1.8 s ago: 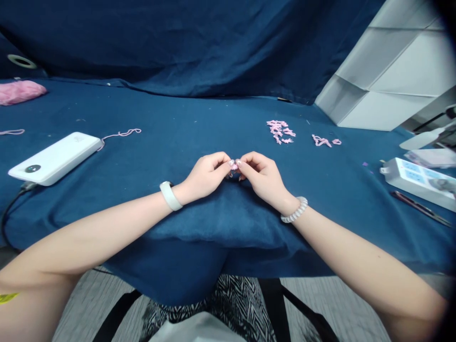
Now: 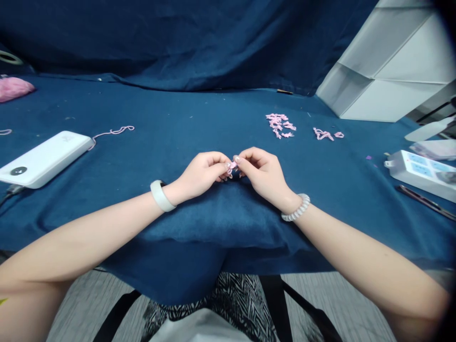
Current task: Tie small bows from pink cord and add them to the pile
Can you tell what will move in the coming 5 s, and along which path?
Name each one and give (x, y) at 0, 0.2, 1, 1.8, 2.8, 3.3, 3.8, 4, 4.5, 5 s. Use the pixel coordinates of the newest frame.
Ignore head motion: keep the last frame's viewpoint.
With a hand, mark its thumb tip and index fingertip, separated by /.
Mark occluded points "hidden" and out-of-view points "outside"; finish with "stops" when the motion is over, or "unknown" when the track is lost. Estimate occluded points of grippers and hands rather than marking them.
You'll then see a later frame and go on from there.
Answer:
left hand: (231, 165)/(230, 173) (233, 167)/(231, 174) (233, 167)/(230, 174) (233, 167)/(231, 173) (240, 170)/(230, 180) (239, 168)/(233, 177) (236, 167)/(229, 178) (234, 169)/(227, 180) (238, 164)/(230, 174) (238, 160)/(231, 168)
right hand: (234, 158)/(236, 166) (234, 159)/(235, 165) (233, 167)/(228, 165) (231, 166)/(229, 163) (234, 158)/(233, 162) (232, 158)/(233, 162) (235, 156)/(230, 152) (231, 162)/(227, 158) (233, 154)/(236, 162) (236, 152)/(239, 160)

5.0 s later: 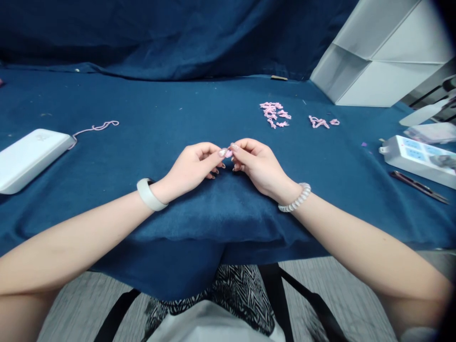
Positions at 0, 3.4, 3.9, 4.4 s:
right hand: (228, 145)/(232, 153) (120, 313)/(69, 281) (208, 200)/(198, 162) (232, 142)/(231, 116)

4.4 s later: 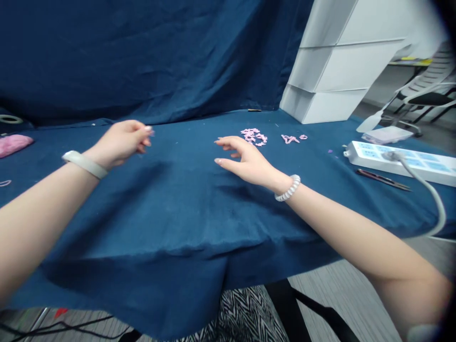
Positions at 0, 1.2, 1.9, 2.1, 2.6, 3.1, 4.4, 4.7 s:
length of pink cord: hidden (188, 143) (191, 138) (201, 144) (200, 140) (193, 134) (198, 157) (189, 167)
right hand: (215, 163)/(213, 144) (231, 146)/(231, 154) (258, 141)/(254, 142) (267, 137)/(263, 136) (258, 134)/(260, 129) (263, 129)/(261, 134) (255, 128)/(259, 132) (218, 136)/(223, 148)

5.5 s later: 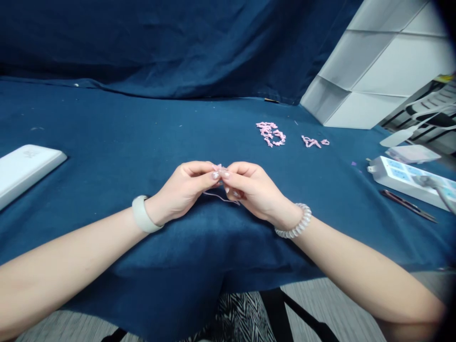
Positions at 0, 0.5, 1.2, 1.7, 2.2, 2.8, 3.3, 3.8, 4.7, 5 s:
length of pink cord: (222, 197) (220, 197) (214, 197) (221, 198) (225, 202) (227, 202) (226, 204) (226, 204) (226, 193) (237, 175)
left hand: (224, 175)/(224, 175) (228, 181)/(227, 186) (226, 180)/(221, 190) (226, 174)/(221, 180) (229, 181)/(224, 188) (230, 181)/(228, 190) (230, 181)/(227, 192) (231, 180)/(228, 193) (235, 186)/(239, 188) (234, 187)/(241, 194)
right hand: (218, 176)/(227, 185) (219, 177)/(233, 190) (217, 172)/(226, 184) (231, 165)/(228, 163) (228, 179)/(222, 180) (230, 181)/(221, 181) (226, 173)/(223, 179) (229, 166)/(224, 185) (234, 160)/(233, 173) (254, 137)/(254, 151)

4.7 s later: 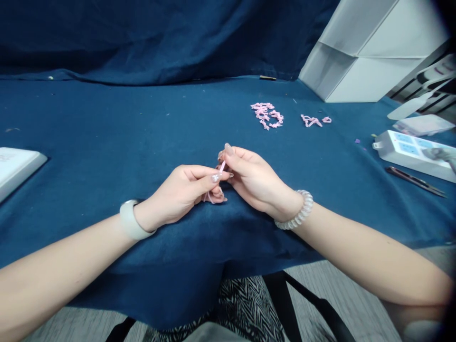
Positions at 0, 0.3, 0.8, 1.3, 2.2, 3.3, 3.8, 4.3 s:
length of pink cord: (216, 184) (227, 164) (244, 147) (242, 142) (232, 227) (217, 164) (227, 155) (227, 150)
left hand: (224, 176)/(231, 177) (224, 177)/(232, 184) (222, 175)/(228, 185) (213, 166)/(217, 177) (202, 145)/(225, 163) (216, 168)/(213, 176) (205, 160)/(200, 171) (196, 155)/(192, 169)
right hand: (220, 147)/(222, 162) (242, 119)/(244, 136) (270, 101)/(266, 114) (274, 99)/(272, 109) (226, 157)/(231, 177) (243, 140)/(247, 152) (258, 137)/(257, 144) (263, 134)/(263, 138)

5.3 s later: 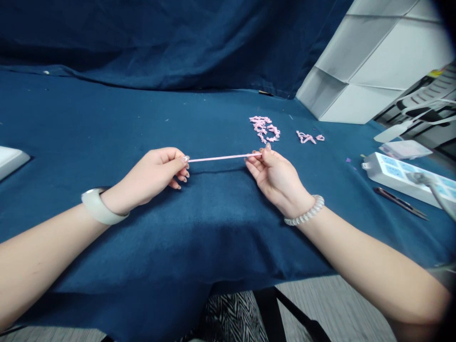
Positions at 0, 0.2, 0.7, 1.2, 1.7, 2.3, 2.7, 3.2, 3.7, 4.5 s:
length of pink cord: (223, 158) (221, 156) (221, 156) (235, 161) (225, 186) (222, 193) (222, 197) (222, 200) (221, 199) (217, 199)
left hand: (191, 160)/(184, 171) (189, 155)/(182, 167) (188, 154)/(183, 164) (203, 170)/(196, 181) (204, 167)/(198, 177) (209, 169)/(203, 177) (211, 171)/(205, 178) (216, 172)/(213, 177) (213, 167)/(217, 168) (218, 175)/(219, 175)
right hand: (261, 148)/(262, 152) (260, 148)/(261, 154) (259, 148)/(258, 154) (275, 136)/(275, 144) (242, 152)/(247, 166) (236, 163)/(228, 157) (229, 169)/(228, 166) (220, 180)/(227, 184) (218, 179)/(220, 184) (214, 179)/(217, 186)

